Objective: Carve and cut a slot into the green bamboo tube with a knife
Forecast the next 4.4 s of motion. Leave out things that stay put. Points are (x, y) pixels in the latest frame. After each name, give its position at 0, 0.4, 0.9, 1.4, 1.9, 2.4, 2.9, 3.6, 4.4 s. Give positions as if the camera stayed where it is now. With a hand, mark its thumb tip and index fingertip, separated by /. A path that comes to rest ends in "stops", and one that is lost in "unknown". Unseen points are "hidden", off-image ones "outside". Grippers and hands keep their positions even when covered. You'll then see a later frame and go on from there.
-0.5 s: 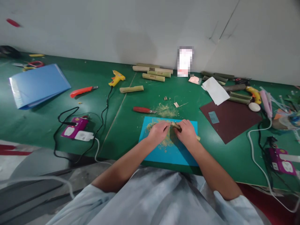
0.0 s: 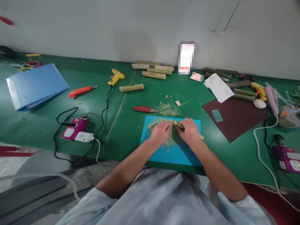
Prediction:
thin dark carving knife: (167, 128) (168, 127) (170, 125) (172, 129) (170, 126) (169, 127) (172, 128) (176, 128) (178, 129)
left hand: (171, 125)/(174, 124) (172, 125)/(174, 124) (172, 124)/(174, 124) (173, 127)/(176, 126) (173, 124)/(174, 125) (172, 126)/(174, 124) (174, 127)/(177, 124) (179, 127)/(180, 127) (179, 127)/(181, 127)
right hand: (178, 126)/(179, 128) (178, 126)/(179, 128) (179, 126)/(179, 128) (178, 125)/(179, 127) (178, 126)/(179, 128) (178, 124)/(179, 126) (186, 130)/(189, 129) (185, 130)/(188, 131) (185, 130)/(187, 131)

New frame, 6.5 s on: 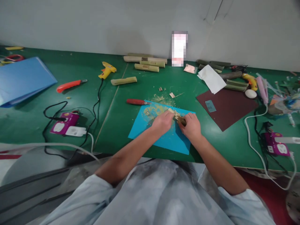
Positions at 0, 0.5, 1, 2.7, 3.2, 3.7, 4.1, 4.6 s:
thin dark carving knife: (172, 119) (172, 119) (172, 119) (166, 115) (167, 115) (169, 116) (173, 121) (171, 120)

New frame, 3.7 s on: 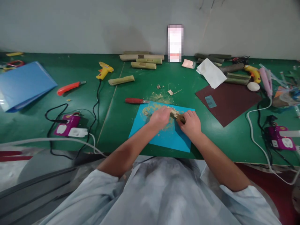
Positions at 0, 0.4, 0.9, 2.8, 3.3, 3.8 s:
thin dark carving knife: (168, 114) (172, 119) stops

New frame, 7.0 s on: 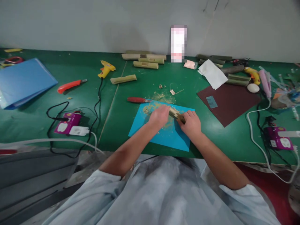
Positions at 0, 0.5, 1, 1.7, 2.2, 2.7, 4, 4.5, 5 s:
thin dark carving knife: (166, 112) (166, 112) (168, 112) (167, 113) (172, 118) (171, 118) (172, 117) (154, 106) (158, 104)
left hand: (171, 112)/(171, 114) (171, 112)/(172, 115) (171, 111)/(170, 113) (170, 111)/(170, 113) (175, 118)/(177, 118) (172, 114)/(172, 115) (171, 114)/(171, 116) (158, 105)/(160, 104) (163, 103)/(164, 101)
right hand: (180, 119)/(182, 119) (180, 119)/(182, 119) (180, 119)/(182, 119) (180, 119)/(182, 119) (179, 119)/(181, 119) (178, 119)/(181, 119) (178, 120)/(180, 119) (179, 120)/(181, 118) (175, 119)/(174, 111)

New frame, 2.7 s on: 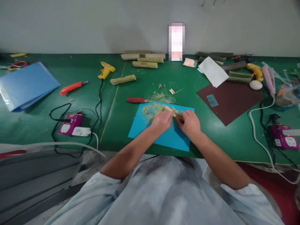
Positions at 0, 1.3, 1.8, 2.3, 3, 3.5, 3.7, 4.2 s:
thin dark carving knife: (170, 117) (171, 116) (152, 105) (157, 103) (157, 89) (144, 62) (164, 95) (159, 110)
left hand: (171, 113)/(171, 114) (170, 113)/(171, 115) (157, 104)/(158, 103) (161, 102)/(163, 100) (162, 88)/(164, 87) (147, 61)/(150, 67) (170, 93)/(173, 93) (163, 108)/(166, 107)
right hand: (177, 118)/(180, 118) (178, 119)/(180, 118) (178, 119)/(180, 116) (175, 118)/(173, 109) (172, 115)/(170, 109) (172, 114)/(171, 113) (177, 115)/(181, 109) (176, 116)/(179, 109)

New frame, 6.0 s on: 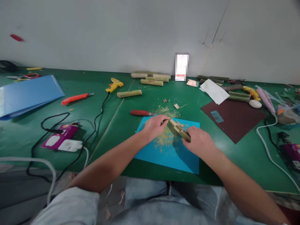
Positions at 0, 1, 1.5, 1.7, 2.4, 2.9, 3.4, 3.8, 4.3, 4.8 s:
thin dark carving knife: (164, 121) (162, 119) (163, 119) (161, 117) (169, 127) (167, 124) (165, 119) (168, 127) (165, 123) (164, 119)
left hand: (167, 121)/(169, 119) (167, 120)/(169, 118) (167, 120)/(169, 118) (166, 118)/(168, 117) (171, 123)/(171, 126) (171, 121)/(171, 124) stops

